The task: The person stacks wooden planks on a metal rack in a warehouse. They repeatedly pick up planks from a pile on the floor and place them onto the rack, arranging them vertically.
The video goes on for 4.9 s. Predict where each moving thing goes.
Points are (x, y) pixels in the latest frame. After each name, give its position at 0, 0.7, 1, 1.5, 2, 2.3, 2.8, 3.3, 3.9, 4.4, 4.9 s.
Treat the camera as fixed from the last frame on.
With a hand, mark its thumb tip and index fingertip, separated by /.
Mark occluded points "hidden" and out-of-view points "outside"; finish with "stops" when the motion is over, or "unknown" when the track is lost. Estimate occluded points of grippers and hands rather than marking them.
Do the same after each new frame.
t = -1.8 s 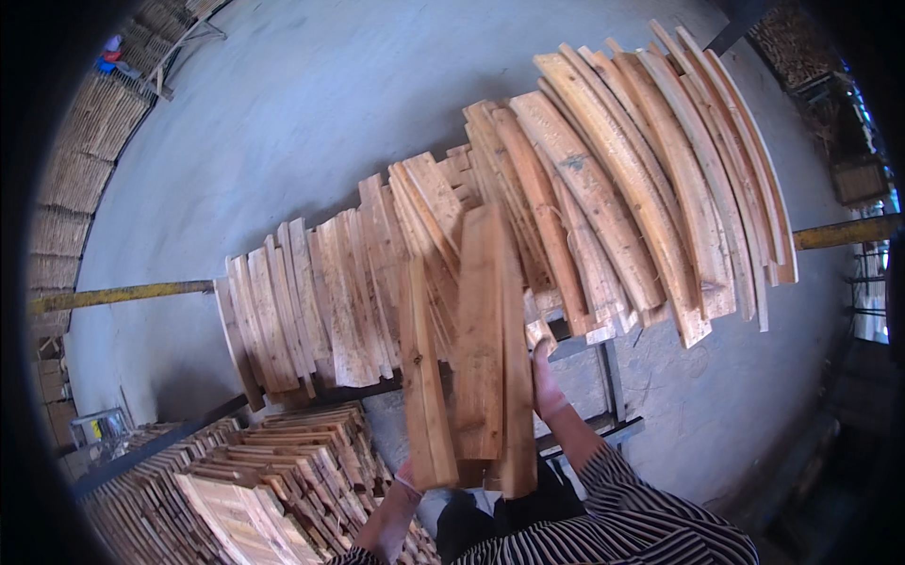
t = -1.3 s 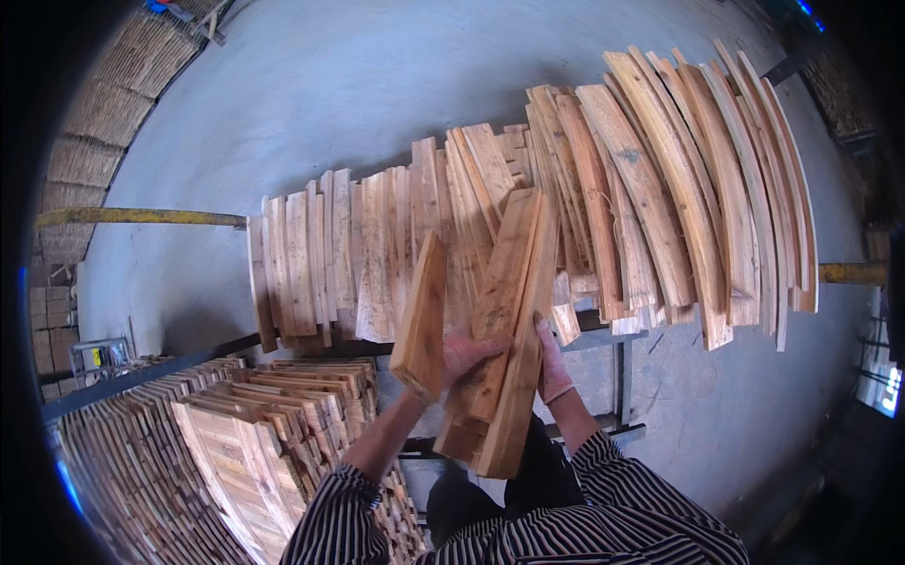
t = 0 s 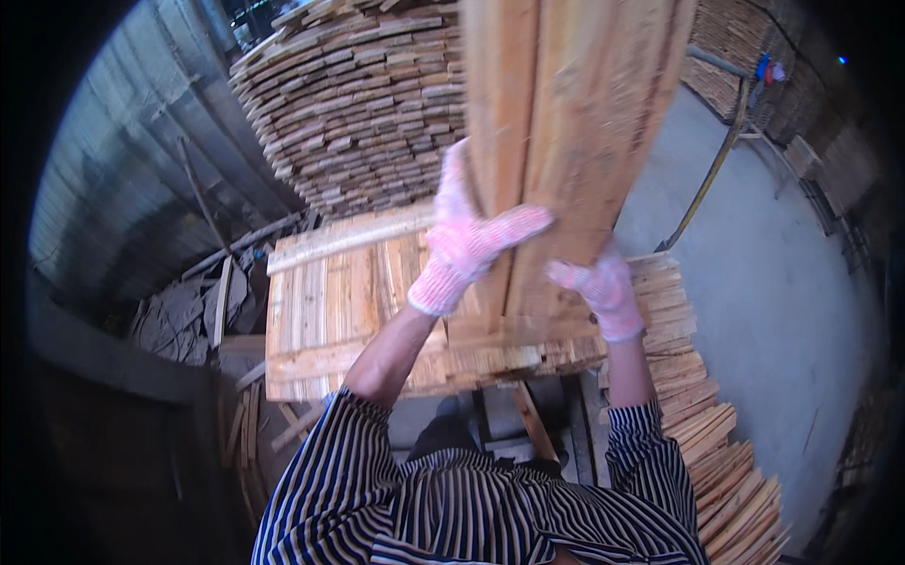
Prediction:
bundle of wooden planks: (552, 155) (407, 150) (408, 254) (428, 286) (421, 282) (437, 265) (426, 285) (371, 294) (314, 318) (322, 309) (322, 312)
narrow wooden spacer strips: hidden hidden hidden hidden (560, 231) (574, 260) (562, 256) (561, 269) stops
left hand: (559, 220)/(486, 139) (404, 206)/(388, 178) (381, 253)/(385, 251) (389, 262)/(363, 243) (367, 263)/(368, 260) (444, 239)/(440, 238) (446, 281)/(404, 257) (330, 279)/(335, 274) (295, 314)/(291, 302) (299, 309)/(296, 295) (293, 314)/(290, 302)
right hand: (541, 274)/(557, 219) (440, 186)/(444, 166) (419, 224)/(423, 228) (468, 272)/(495, 243) (560, 276)/(581, 248) (427, 288)/(458, 245) (538, 310)/(559, 270) (479, 286)/(503, 259) (326, 331)/(336, 308) (337, 303)/(352, 271) (438, 284)/(464, 257)

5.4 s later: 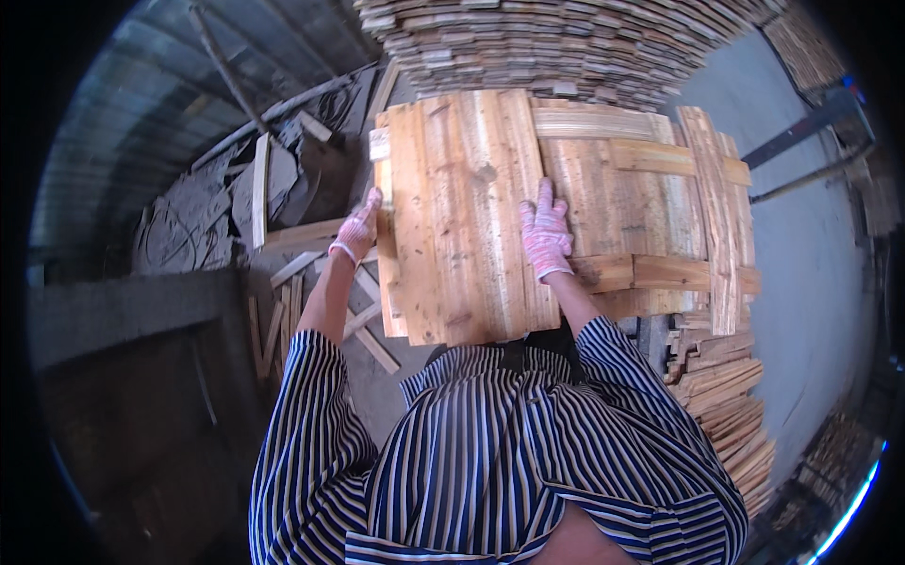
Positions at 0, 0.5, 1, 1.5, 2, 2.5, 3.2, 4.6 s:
bundle of wooden planks: (467, 215) (480, 194) (523, 233) hidden hidden hidden hidden (463, 277)
bundle of wooden planks: hidden hidden (724, 389) (724, 389) (733, 387) (731, 383) (703, 394) (659, 87)
left hand: (385, 197)/(389, 215) (385, 192)/(413, 204) (385, 184)/(360, 165) (608, 384)/(603, 370) (686, 379)/(685, 365) (697, 394)/(696, 369) (687, 407)/(683, 379) (655, 175)/(637, 118)
right hand: (523, 205)/(549, 182) (492, 203)/(513, 188) (512, 303)/(520, 281) (634, 382)/(639, 380) (709, 393)/(718, 410) (706, 391)/(719, 404) (686, 405)/(678, 392) (631, 177)/(672, 115)

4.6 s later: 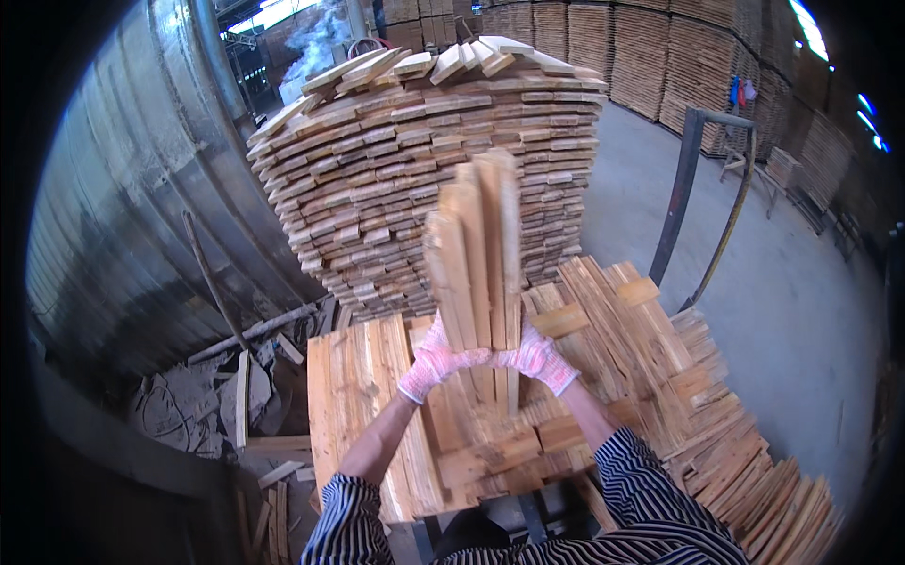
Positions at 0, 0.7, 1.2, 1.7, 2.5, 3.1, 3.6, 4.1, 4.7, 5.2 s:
bundle of wooden planks: (478, 275) (364, 408) (361, 418) (362, 418) (422, 411) (449, 406) (495, 384) (482, 409) (494, 398) (490, 406)
left hand: (487, 358)/(470, 313) (331, 395)/(352, 390) (334, 400)/(352, 397) (335, 396)/(349, 391) (404, 386)/(427, 383) (424, 366)/(456, 373) (509, 442)/(494, 374) (307, 413)/(295, 422) (306, 420)/(318, 428) (314, 422)/(325, 427)
right hand: (478, 367)/(501, 293) (520, 383)/(546, 343) (473, 389)/(497, 362) (417, 421)/(445, 391) (455, 405)/(478, 373) (499, 391)/(516, 367) (540, 368)/(559, 346) (548, 373)/(561, 351) (548, 374)/(568, 344) (622, 369)/(632, 335)

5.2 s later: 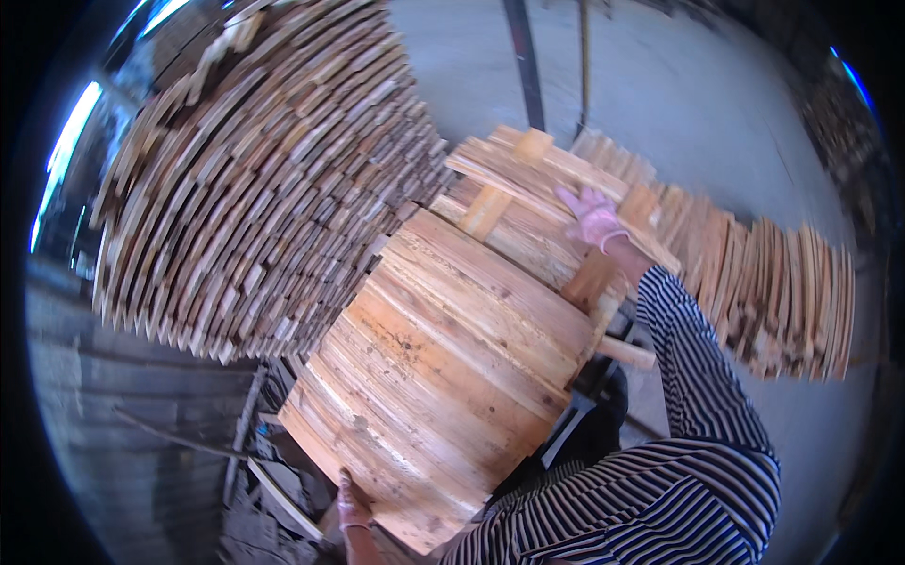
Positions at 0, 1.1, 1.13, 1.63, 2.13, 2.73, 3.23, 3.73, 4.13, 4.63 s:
narrow wooden spacer strips: (559, 201) (339, 358) (343, 364) (481, 432) (501, 425) stops
single wooden plank: (625, 353) (625, 353) (625, 353) (625, 353) (625, 353) (605, 347) (617, 368) (699, 264) (688, 258) (711, 290)
bundle of wooden planks: hidden hidden hidden hidden (695, 244) (695, 244) (695, 244) (695, 244) (697, 241) (727, 256)
left hand: (342, 472)/(354, 464) (351, 465)/(358, 457) (348, 469)/(355, 459) (328, 476)/(346, 466) (459, 382)/(455, 364) (600, 356)/(596, 373) (623, 358)/(624, 365) (668, 281)/(661, 283) (668, 261)/(666, 274) (710, 295)/(697, 301)
right hand: (571, 228)/(560, 190) (379, 351)/(337, 347) (387, 359)/(345, 355) (483, 467)/(452, 462) (591, 415)/(587, 409) (644, 364)/(650, 356) (652, 376)/(649, 372) (697, 292)/(714, 289) (689, 271)/(698, 279) (724, 302)/(710, 308)

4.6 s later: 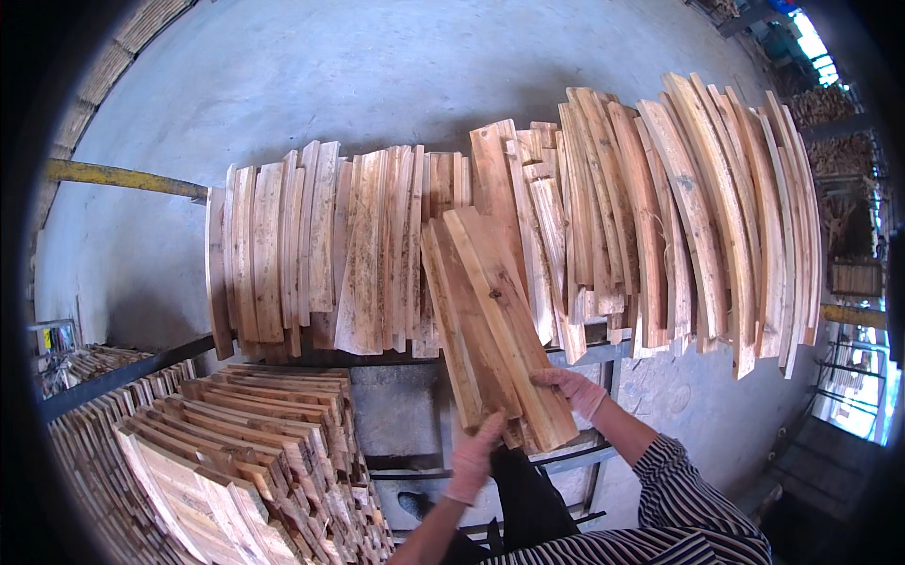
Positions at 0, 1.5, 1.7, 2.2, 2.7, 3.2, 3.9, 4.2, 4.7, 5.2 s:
single wooden plank: (509, 325) hidden (128, 521) (145, 521) hidden hidden hidden hidden hidden hidden
bundle of wooden planks: (484, 332) hidden hidden hidden outside outside outside outside outside outside

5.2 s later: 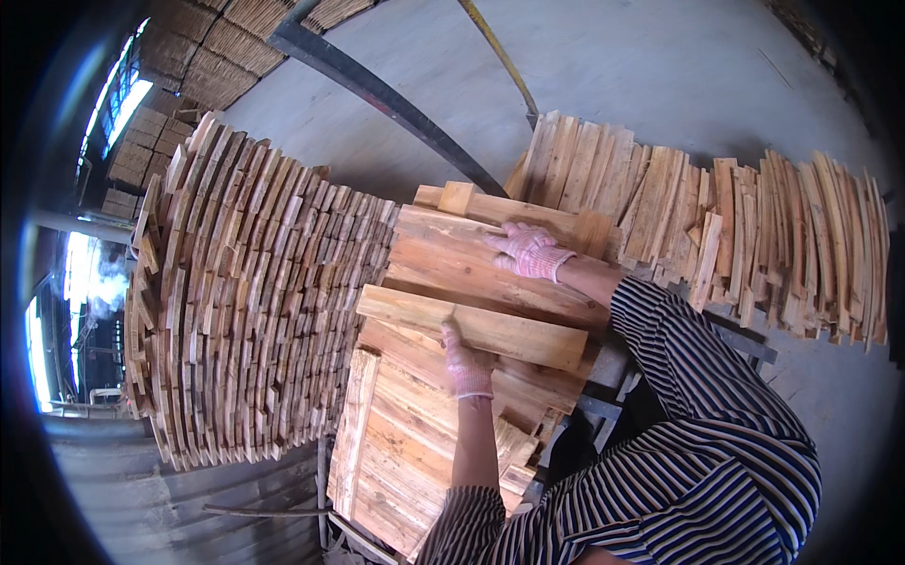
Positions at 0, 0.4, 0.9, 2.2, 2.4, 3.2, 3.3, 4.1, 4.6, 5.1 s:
bundle of wooden planks: (474, 325) (469, 251) (516, 260) (533, 266) (534, 268) (554, 233) stops
speckled wooden planks: hidden hidden hidden (651, 205) (651, 205) (651, 205) (651, 205) (651, 205) (636, 200) (696, 251)
left hand: (440, 322)/(458, 310) (469, 292)/(458, 274) (534, 312)/(492, 282) (433, 193)/(401, 197) (438, 198)/(410, 188) (676, 330)/(669, 312) (675, 303)/(660, 285) (666, 268)/(644, 249) (628, 241)/(617, 235) (716, 327)/(691, 314)
right hand: (495, 266)/(484, 233) (470, 273)/(459, 231) (518, 233)/(499, 218) (601, 341)/(599, 308) (612, 300)/(621, 278) (680, 305)/(711, 300) (681, 308)/(709, 303) (696, 273)/(690, 275) (718, 267)/(703, 273) (703, 289)/(700, 277)

